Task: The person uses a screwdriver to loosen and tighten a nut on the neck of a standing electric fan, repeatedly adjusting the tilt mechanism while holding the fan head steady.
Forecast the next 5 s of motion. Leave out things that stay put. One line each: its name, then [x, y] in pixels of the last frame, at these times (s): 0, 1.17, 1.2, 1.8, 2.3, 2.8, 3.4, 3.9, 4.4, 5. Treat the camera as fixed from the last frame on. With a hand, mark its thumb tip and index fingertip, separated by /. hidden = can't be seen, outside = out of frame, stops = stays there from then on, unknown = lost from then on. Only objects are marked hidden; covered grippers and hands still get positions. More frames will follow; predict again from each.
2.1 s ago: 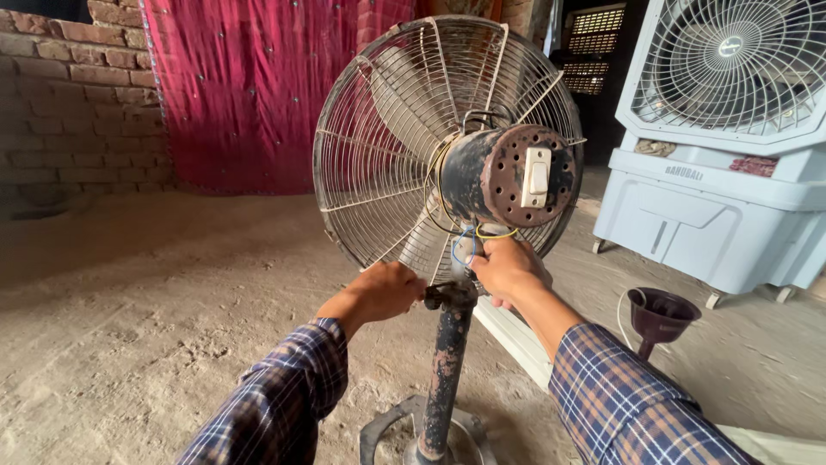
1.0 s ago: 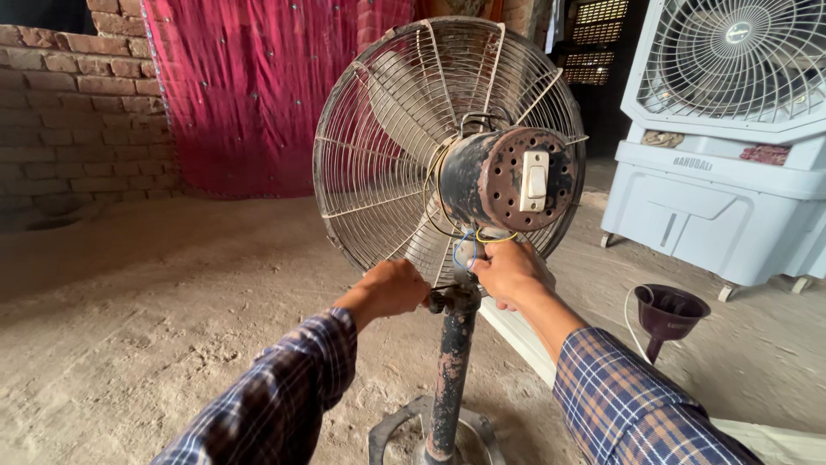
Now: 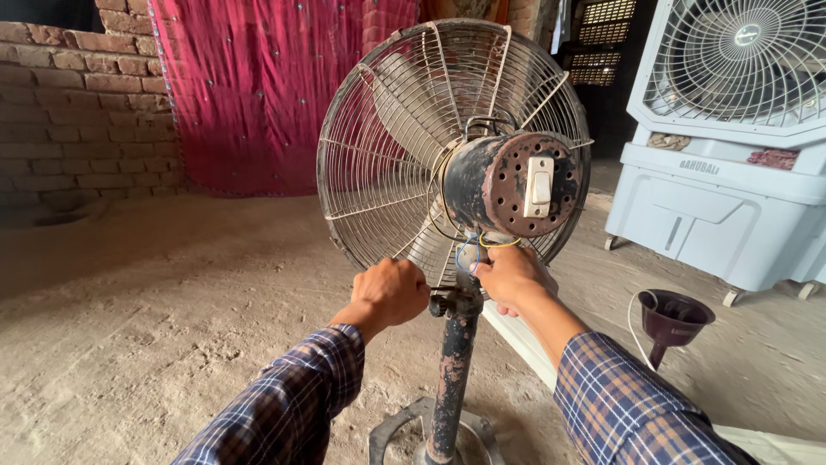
left hand: [410, 285]/[407, 305] [425, 285]/[421, 282] [425, 284]/[422, 282] [416, 288]/[407, 304] [419, 292]/[414, 301] [420, 292]/[416, 299] [424, 297]/[425, 303] [438, 294]/[419, 286] [431, 282]/[409, 301] [401, 293]/[402, 286]
right hand: [471, 266]/[481, 273] [474, 265]/[480, 265] [474, 266]/[479, 266] [472, 263]/[483, 266] [472, 264]/[486, 269] [470, 265]/[485, 273] [478, 279]/[481, 277] [451, 278]/[443, 277] [452, 285]/[444, 289] [457, 278]/[467, 286]

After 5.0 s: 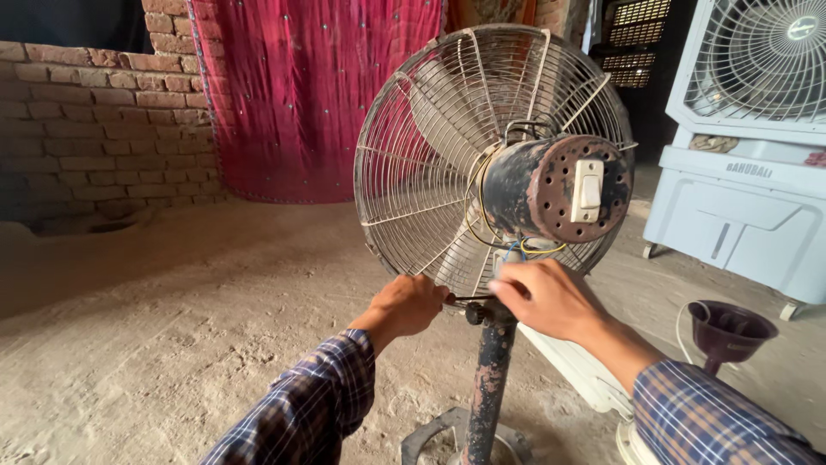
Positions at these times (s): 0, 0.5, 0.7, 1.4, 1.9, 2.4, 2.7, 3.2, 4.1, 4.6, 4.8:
thin screwdriver: [449, 298] [455, 300] [455, 296] [458, 295] [457, 298] [456, 300] [457, 298] [458, 296] [462, 300] [465, 303] [455, 296]
left hand: [436, 303]/[437, 295] [450, 292]/[435, 304] [450, 293]/[436, 300] [453, 286]/[440, 296] [451, 288]/[440, 300] [452, 288]/[438, 305] [453, 283]/[437, 305] [453, 280]/[438, 298] [461, 313]/[463, 308] [464, 290]/[454, 294] [449, 283]/[442, 286]
right hand: [496, 288]/[506, 297] [503, 279]/[509, 273] [507, 280]/[513, 272] [504, 282]/[513, 255] [501, 283]/[512, 256] [502, 282]/[513, 266] [504, 279]/[512, 268] [503, 282]/[509, 272] [507, 281]/[512, 278] [513, 285]/[506, 285] [514, 286]/[505, 285]

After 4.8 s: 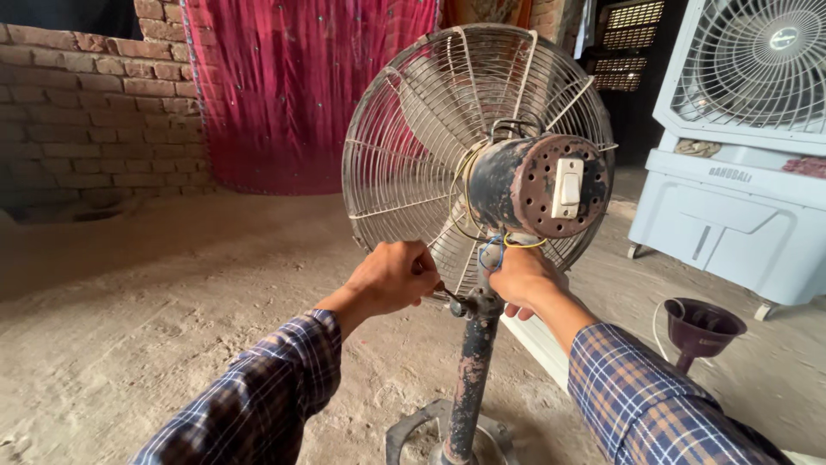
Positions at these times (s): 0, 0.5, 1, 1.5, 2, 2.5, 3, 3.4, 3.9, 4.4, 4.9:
left hand: [434, 274]/[427, 277] [433, 271]/[425, 273] [433, 277]/[430, 275] [434, 278]/[429, 278] [441, 279]/[425, 298] [437, 284]/[436, 285] [437, 283]/[430, 295] [437, 286]/[428, 301] [440, 296]/[424, 299] [445, 296]/[435, 320] [449, 300]/[426, 310]

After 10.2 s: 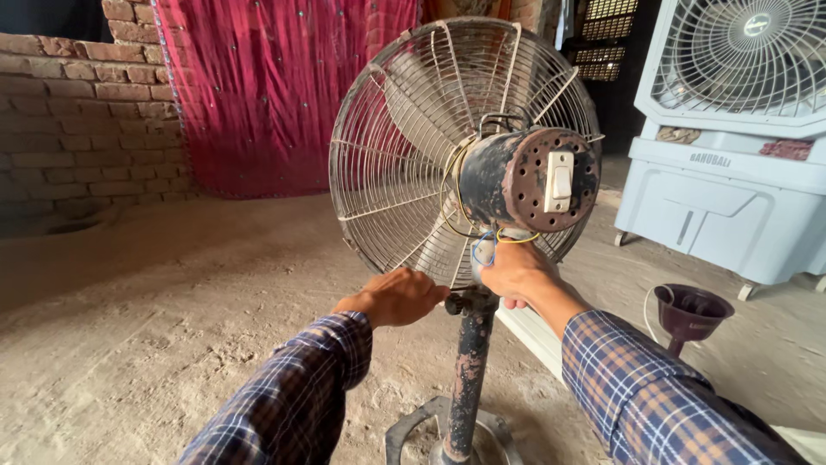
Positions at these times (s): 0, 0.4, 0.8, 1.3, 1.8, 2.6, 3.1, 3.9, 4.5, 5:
thin screwdriver: [449, 291] [438, 290] [439, 297] [435, 291] [440, 299] [433, 298] [433, 297] [438, 291] [436, 298] [437, 298]
left hand: [446, 290]/[418, 312] [443, 295]/[415, 298] [441, 303]/[421, 301] [432, 288]/[420, 310] [436, 284]/[436, 317] [428, 281]/[422, 315] [430, 281]/[424, 315] [439, 293]/[422, 291] [431, 285]/[423, 318] [433, 284]/[427, 315]
right hand: [482, 268]/[495, 274] [481, 269]/[495, 249] [478, 268]/[493, 236] [478, 271]/[494, 249] [479, 269]/[495, 252] [478, 270]/[494, 257] [479, 269]/[490, 248] [480, 268]/[493, 253] [482, 273]/[495, 272] [478, 273]/[494, 248]

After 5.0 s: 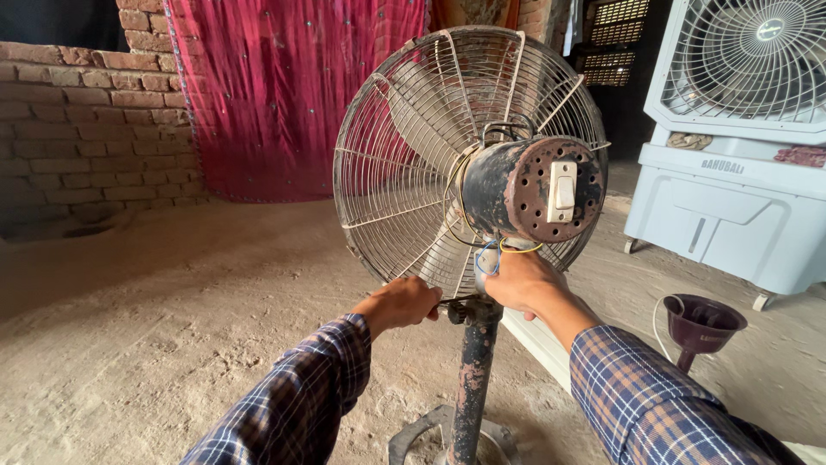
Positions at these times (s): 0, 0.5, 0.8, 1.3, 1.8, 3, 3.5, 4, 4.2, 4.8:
left hand: [437, 288]/[431, 320] [442, 298]/[419, 319] [444, 286]/[431, 313] [442, 298]/[428, 304] [437, 302]/[421, 313] [465, 306]/[453, 311] [468, 307]/[455, 314] [463, 307]/[450, 315] [456, 302]/[436, 321] [476, 297]/[460, 299]
right hand: [483, 278]/[499, 253] [489, 274]/[501, 266] [484, 276]/[499, 252] [481, 277]/[498, 247] [483, 279]/[499, 265] [475, 277]/[487, 253] [468, 247]/[485, 252] [470, 242]/[490, 235] [470, 242]/[486, 245] [470, 244]/[479, 246]

